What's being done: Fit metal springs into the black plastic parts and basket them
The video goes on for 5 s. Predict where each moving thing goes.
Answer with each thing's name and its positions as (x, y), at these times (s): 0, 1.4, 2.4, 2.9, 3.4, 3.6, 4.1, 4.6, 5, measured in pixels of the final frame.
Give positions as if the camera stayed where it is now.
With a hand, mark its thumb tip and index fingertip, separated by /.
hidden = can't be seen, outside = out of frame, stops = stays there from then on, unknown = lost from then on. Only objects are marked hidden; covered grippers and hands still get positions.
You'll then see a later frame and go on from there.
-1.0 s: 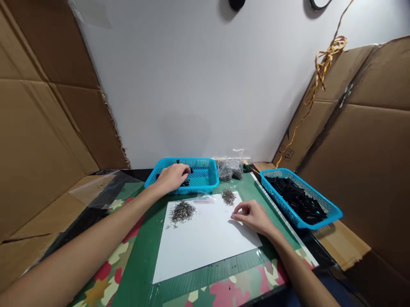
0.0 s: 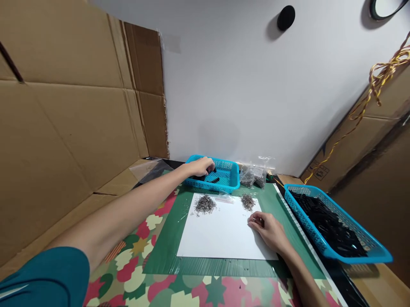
black plastic part: (210, 168) (226, 221) (228, 219) (224, 227) (225, 223) stops
left hand: (215, 173)/(215, 169) (227, 223)/(226, 215) (227, 225)/(232, 226) (230, 230)/(230, 235) (227, 224)/(227, 229) (226, 226)/(227, 230) (225, 229)/(231, 225) (226, 226)/(230, 216) (228, 226)/(229, 217)
right hand: (251, 223)/(250, 225) (246, 214)/(248, 218) (239, 215)/(242, 216) (229, 230)/(233, 229) (230, 224)/(231, 231) (230, 225)/(230, 230) (240, 218)/(241, 223) (240, 216)/(239, 222) (238, 217)/(236, 221)

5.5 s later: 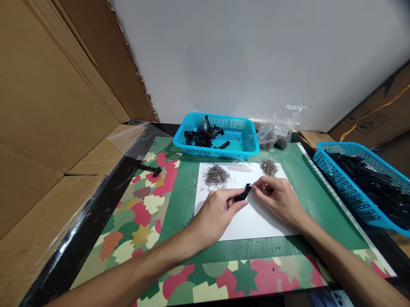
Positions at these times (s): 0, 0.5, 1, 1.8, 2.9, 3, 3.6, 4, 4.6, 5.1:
black plastic part: (242, 194) (243, 196) (244, 196) (245, 197) (246, 197) (246, 197) (246, 198) (247, 198) (244, 195) (236, 180)
left hand: (247, 200)/(249, 193) (249, 203)/(251, 193) (248, 204)/(250, 191) (249, 207)/(251, 193) (249, 206)/(251, 193) (249, 206)/(252, 193) (250, 207)/(255, 196) (250, 207)/(255, 195) (246, 203)/(249, 191) (236, 192)/(242, 196)
right hand: (255, 188)/(253, 192) (255, 189)/(255, 194) (255, 189)/(252, 194) (266, 171)/(260, 179) (263, 176)/(267, 161) (263, 177)/(264, 165) (260, 181)/(256, 183) (261, 182)/(255, 185) (277, 168)/(275, 158) (265, 166)/(266, 173)

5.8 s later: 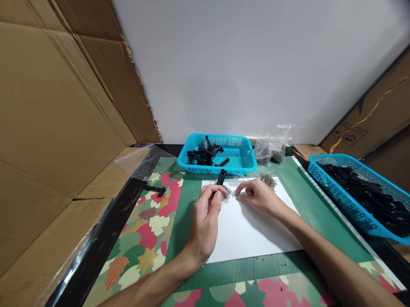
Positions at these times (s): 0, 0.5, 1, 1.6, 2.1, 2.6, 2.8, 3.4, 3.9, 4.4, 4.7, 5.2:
black plastic part: (220, 181) (238, 197) (242, 222) (240, 224) (243, 217) (240, 201) (245, 201) (246, 206) (243, 208) (239, 211) (238, 210) (245, 197)
thin metal pick tool: hidden (266, 184) (260, 193) (258, 200) (257, 199) hidden hidden hidden (254, 198) (249, 192) (248, 193) hidden
left hand: (221, 190)/(226, 196) (231, 191)/(233, 194) (235, 196)/(239, 210) (234, 197)/(238, 210) (232, 195)/(236, 205) (241, 206)/(241, 199) (242, 207)/(243, 198) (240, 211)/(241, 208) (241, 213)/(242, 209) (242, 213)/(242, 214) (240, 212)/(239, 218) (237, 206)/(240, 200)
right hand: (238, 197)/(237, 198) (250, 200)/(252, 197) (239, 209)/(240, 205) (237, 206)/(237, 208) (239, 203)/(233, 204) (244, 203)/(244, 207) (248, 202)/(248, 207) (251, 192)/(239, 193) (251, 188)/(252, 205) (241, 188)/(246, 206) (242, 191)/(245, 207) (277, 163)/(276, 187)

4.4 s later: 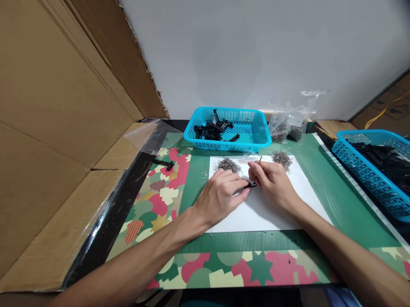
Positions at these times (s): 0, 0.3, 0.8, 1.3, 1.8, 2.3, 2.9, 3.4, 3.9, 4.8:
black plastic part: (245, 187) (244, 186) (253, 173) (248, 160) (331, 139) (367, 135) hidden hidden hidden hidden
black plastic part: (233, 138) (233, 138) (233, 138) (233, 138) (233, 138) (233, 138) (222, 139) (249, 163) (258, 182) (246, 160)
left hand: (249, 189)/(248, 190) (247, 188)/(245, 193) (243, 181)/(247, 175) (242, 168)/(243, 159) (240, 181)/(255, 165) (236, 197)/(252, 202) (241, 214)/(258, 206) (234, 170)/(236, 180) (248, 188)/(246, 184) (245, 174)/(244, 176)
right hand: (249, 163)/(253, 182) (250, 166)/(252, 183) (294, 135)/(290, 163) (254, 148)/(258, 161) (327, 138)/(326, 146) (362, 128)/(359, 136) (224, 136)/(226, 132) (252, 165)/(255, 163) (270, 172)/(274, 177) (265, 179)/(264, 181)

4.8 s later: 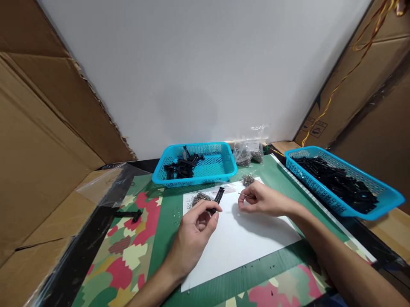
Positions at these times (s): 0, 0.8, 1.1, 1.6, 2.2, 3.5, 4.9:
black plastic part: (217, 200) (224, 211) (221, 206) (210, 199) (217, 203) (221, 205) (223, 220)
left hand: (219, 212)/(221, 214) (224, 218)/(224, 229) (219, 213)/(219, 224) (212, 209)/(216, 212) (220, 213)/(225, 217) (225, 219)/(232, 219) (227, 223)/(231, 215)
right hand: (241, 211)/(241, 212) (224, 221)/(226, 222) (224, 214)/(228, 218) (241, 208)/(243, 210) (239, 217)/(240, 221) (231, 213)/(235, 216) (235, 198)/(236, 200)

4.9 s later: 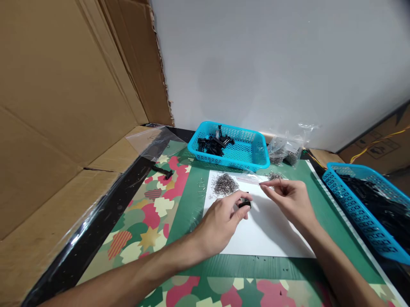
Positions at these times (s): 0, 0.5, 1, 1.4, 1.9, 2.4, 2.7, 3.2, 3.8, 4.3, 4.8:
black plastic part: (244, 202) (246, 198) (246, 201) (246, 200) (246, 200) (249, 205) (250, 205) (251, 207) (251, 209) (273, 263) (272, 233)
left hand: (249, 206)/(253, 201) (245, 207)/(242, 205) (244, 209)/(241, 207) (245, 208)/(240, 205) (243, 207)/(239, 205) (247, 212)/(242, 208) (248, 213)/(242, 209) (248, 215)/(243, 210) (248, 217)/(243, 213) (269, 278)/(280, 277) (272, 250)/(274, 255)
right hand: (262, 186)/(260, 189) (252, 191)/(251, 199) (251, 191)/(249, 196) (251, 192)/(249, 198) (256, 184)/(254, 195) (264, 176)/(260, 194) (259, 174)/(262, 194) (253, 177)/(259, 195) (251, 178)/(260, 198) (259, 176)/(264, 201) (242, 190)/(242, 192)

